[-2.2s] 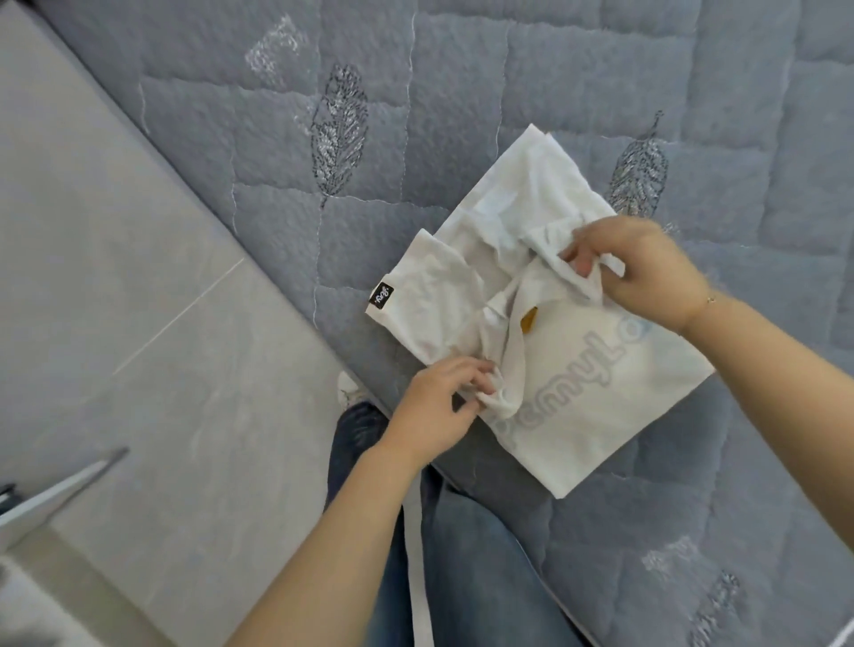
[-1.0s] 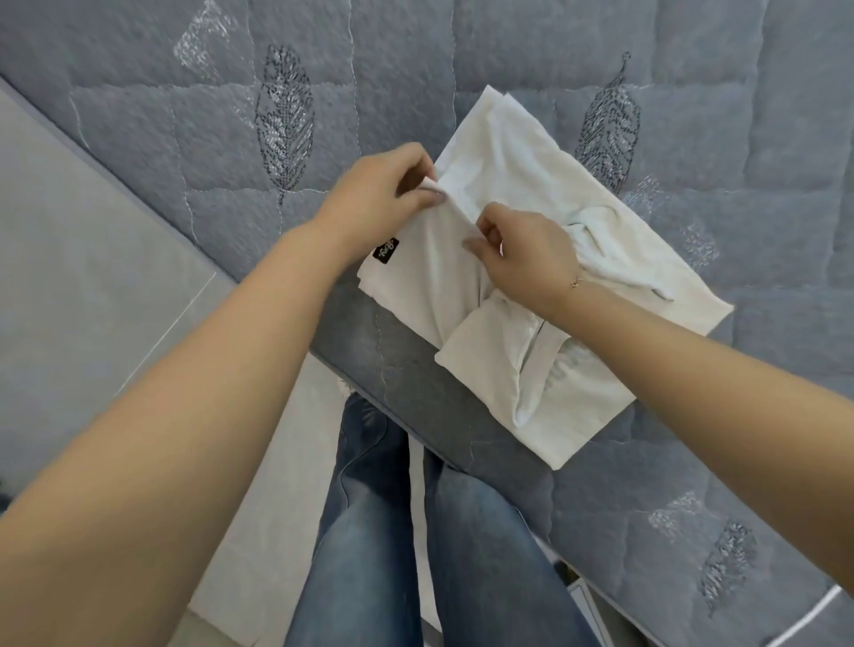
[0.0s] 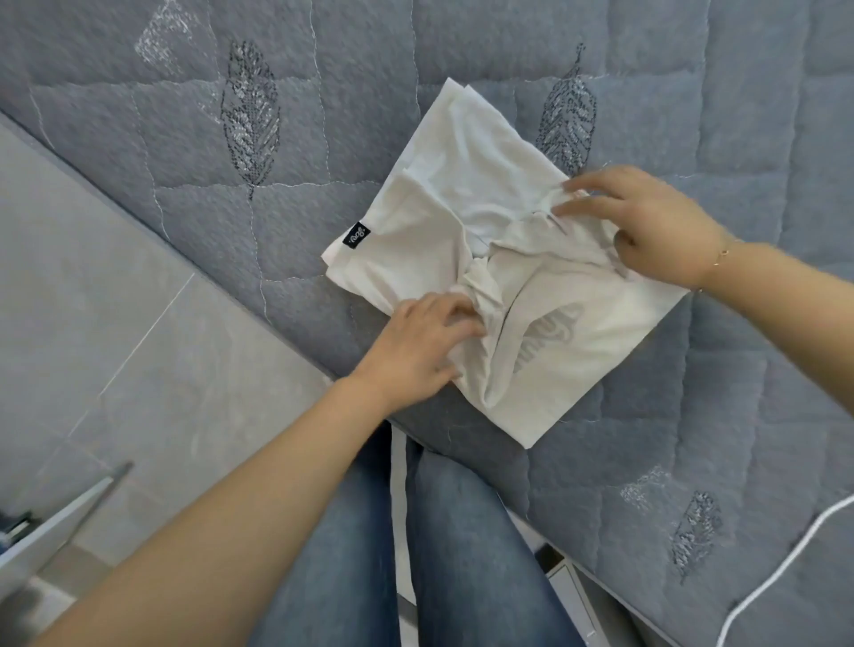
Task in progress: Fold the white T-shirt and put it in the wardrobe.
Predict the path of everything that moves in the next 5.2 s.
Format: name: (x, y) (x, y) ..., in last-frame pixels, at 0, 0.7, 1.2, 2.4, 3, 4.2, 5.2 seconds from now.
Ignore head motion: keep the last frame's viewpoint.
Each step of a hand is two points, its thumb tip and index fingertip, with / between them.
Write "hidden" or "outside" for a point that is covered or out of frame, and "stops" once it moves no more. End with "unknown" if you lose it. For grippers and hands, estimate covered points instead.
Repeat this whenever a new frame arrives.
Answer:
white T-shirt: (500, 267) (506, 262) (486, 243) (478, 249) (479, 256) outside hidden
left hand: (460, 367)/(481, 325) (410, 333)/(429, 308) (342, 240)/(343, 240) (505, 381)/(503, 388) (461, 363)/(428, 357) unknown
right hand: (636, 229)/(562, 205) (471, 136)/(488, 164) (467, 77)/(469, 87) (634, 268)/(639, 262) (598, 234)/(603, 210) unknown

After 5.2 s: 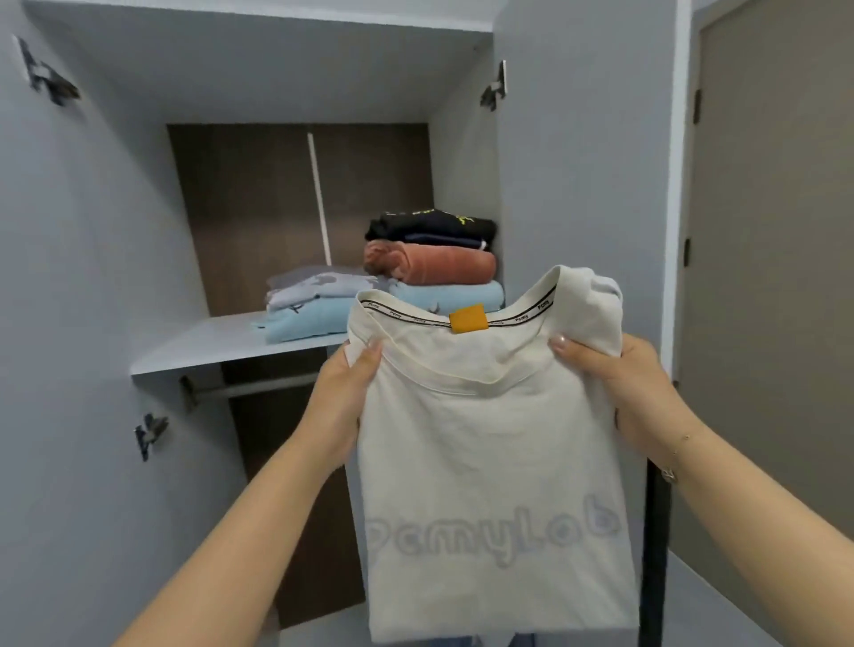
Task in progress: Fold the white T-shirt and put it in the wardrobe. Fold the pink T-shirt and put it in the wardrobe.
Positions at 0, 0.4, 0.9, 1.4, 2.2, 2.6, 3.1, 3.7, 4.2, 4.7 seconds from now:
white T-shirt: (491, 460) (350, 343) (329, 247) (337, 303) (332, 283) (325, 275) (324, 274) (324, 274) (324, 274) hidden
left hand: (383, 336)/(396, 331) (265, 251)/(280, 251) (248, 159)/(256, 166) (280, 264)/(283, 273) (284, 268)/(275, 273) (282, 285)/(278, 278) (303, 240)/(304, 243) (324, 275)/(329, 272) (433, 378)/(434, 336) outside
right hand: (555, 341)/(549, 345) (388, 250)/(390, 258) (335, 156)/(343, 158) (336, 258)/(346, 262) (336, 252)/(354, 264) (361, 261)/(365, 264) (334, 245)/(337, 246) (347, 282)/(349, 276) (475, 387)/(499, 347) outside

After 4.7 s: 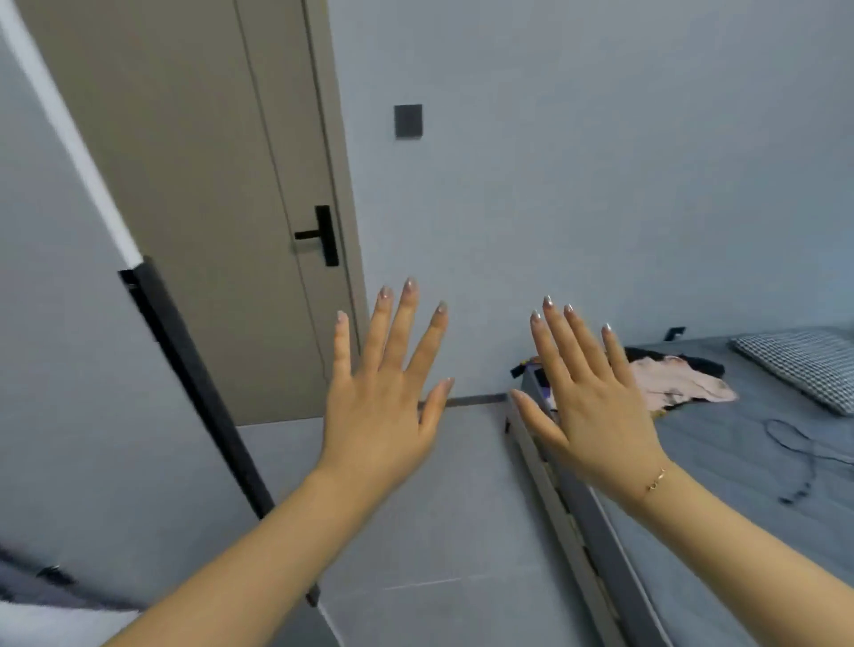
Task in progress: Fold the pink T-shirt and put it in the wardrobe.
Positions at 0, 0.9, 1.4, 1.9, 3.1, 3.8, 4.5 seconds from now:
pink T-shirt: (664, 383) (664, 383) (664, 383) (657, 368) (786, 579) outside outside
left hand: (443, 378)/(433, 304) (682, 377)/(681, 356) (656, 392)/(659, 377) (658, 404)/(656, 404) (770, 567)/(771, 561) (846, 584)/(847, 598) outside
right hand: (518, 388)/(539, 319) (729, 390)/(741, 376) (682, 413)/(696, 410) (687, 428)/(686, 430) outside outside outside

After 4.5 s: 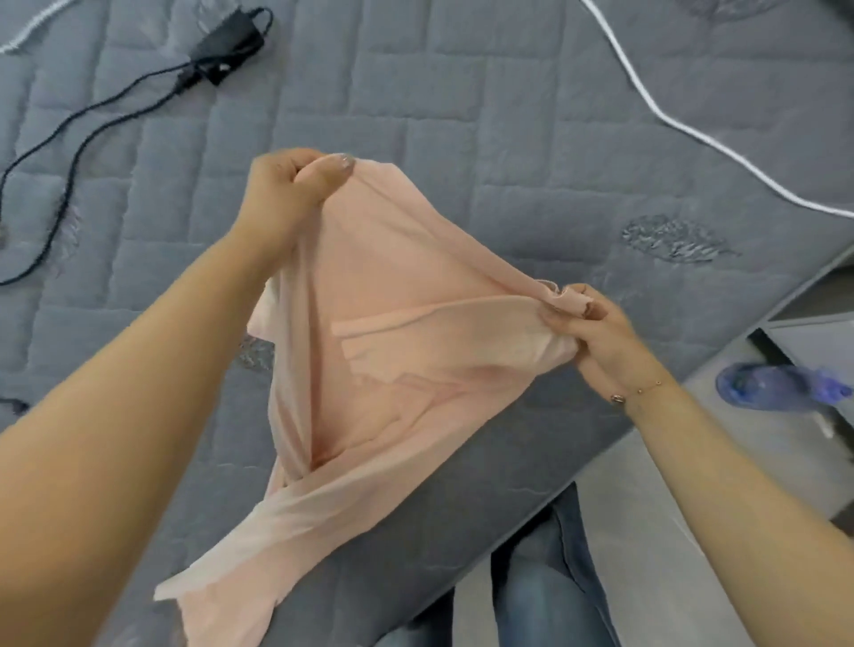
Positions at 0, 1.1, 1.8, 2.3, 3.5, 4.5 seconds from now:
pink T-shirt: (387, 374) (423, 307) (450, 342) (457, 361) (445, 362) (465, 363)
left hand: (352, 161)/(351, 188) (432, 414)/(417, 412) (503, 526)/(442, 512) (459, 560)/(456, 597) (454, 643)/(468, 621) (664, 396)/(664, 396)
right hand: (538, 317)/(561, 302) (580, 286)/(561, 283) (581, 376)/(566, 355) (668, 317)/(679, 300) (686, 377)/(666, 369) (728, 277)/(716, 304)

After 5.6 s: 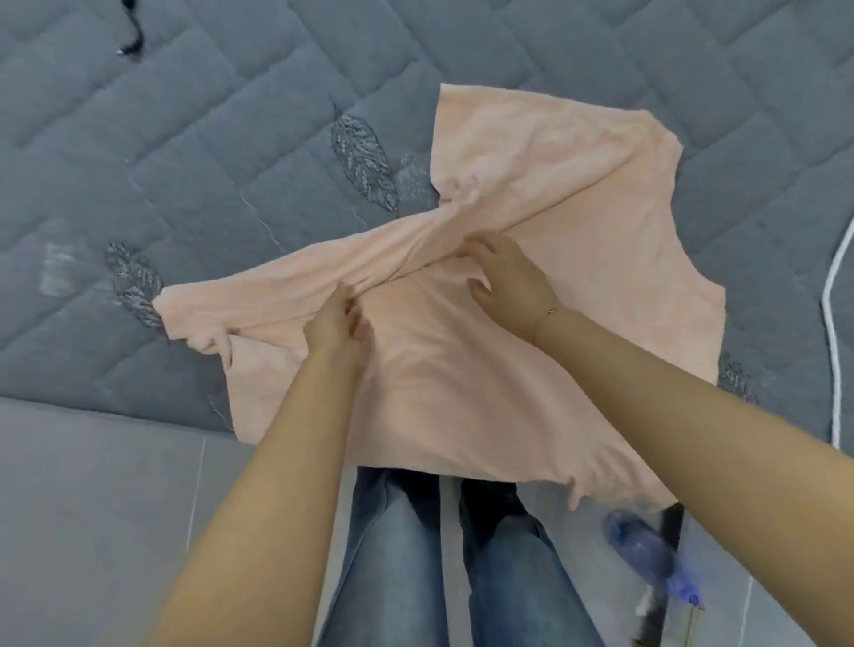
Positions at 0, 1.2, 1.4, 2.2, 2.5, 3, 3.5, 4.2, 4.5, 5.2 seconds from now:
pink T-shirt: (467, 327) (411, 233) (420, 237) (420, 237) (419, 248) (410, 242) (411, 278) (416, 286) (407, 239) (410, 205)
left hand: (352, 283)/(353, 290) (253, 97)/(218, 71) (302, 173)/(286, 138) (263, 366)/(209, 353) (237, 391)/(229, 405) (279, 454)/(286, 463) (316, 451)/(330, 453) (300, 462)/(261, 467) (274, 412)/(212, 427) (252, 332)/(212, 367)
right hand: (477, 280)/(460, 251) (435, 3)/outside (390, 133)/(382, 91) (391, 368)/(374, 319) (418, 425)/(395, 381) (499, 463)/(494, 449) (603, 471)/(595, 478) (666, 464)/(660, 466) (702, 298)/(698, 289) (532, 156)/(527, 158)

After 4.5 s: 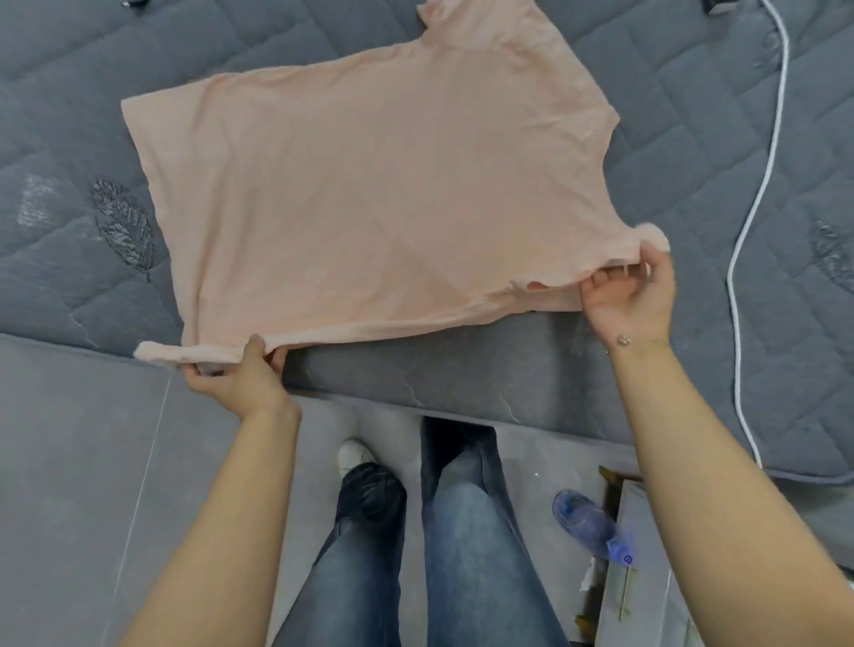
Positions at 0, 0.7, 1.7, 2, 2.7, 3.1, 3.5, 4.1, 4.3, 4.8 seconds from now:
pink T-shirt: (394, 187) (394, 173) (380, 167) (384, 172) (414, 154) (412, 152) (403, 163) (403, 163) (384, 172) (394, 206)
left hand: (260, 338)/(197, 350) (239, 272)/(195, 305) (314, 254)/(304, 245) (464, 182)/(442, 193) (480, 244)/(480, 237) (491, 219)/(485, 221) (512, 232)/(503, 189) (288, 86)/(277, 52) (258, 107)/(234, 90) (211, 197)/(211, 197)
right hand: (631, 243)/(628, 236) (501, 135)/(497, 137) (473, 240)/(472, 238) (514, 134)/(526, 122) (592, 234)/(577, 230) (579, 179)/(587, 185) (559, 193)/(562, 157) (438, 66)/(406, 37) (427, 77)/(417, 45) (480, 143)/(473, 144)

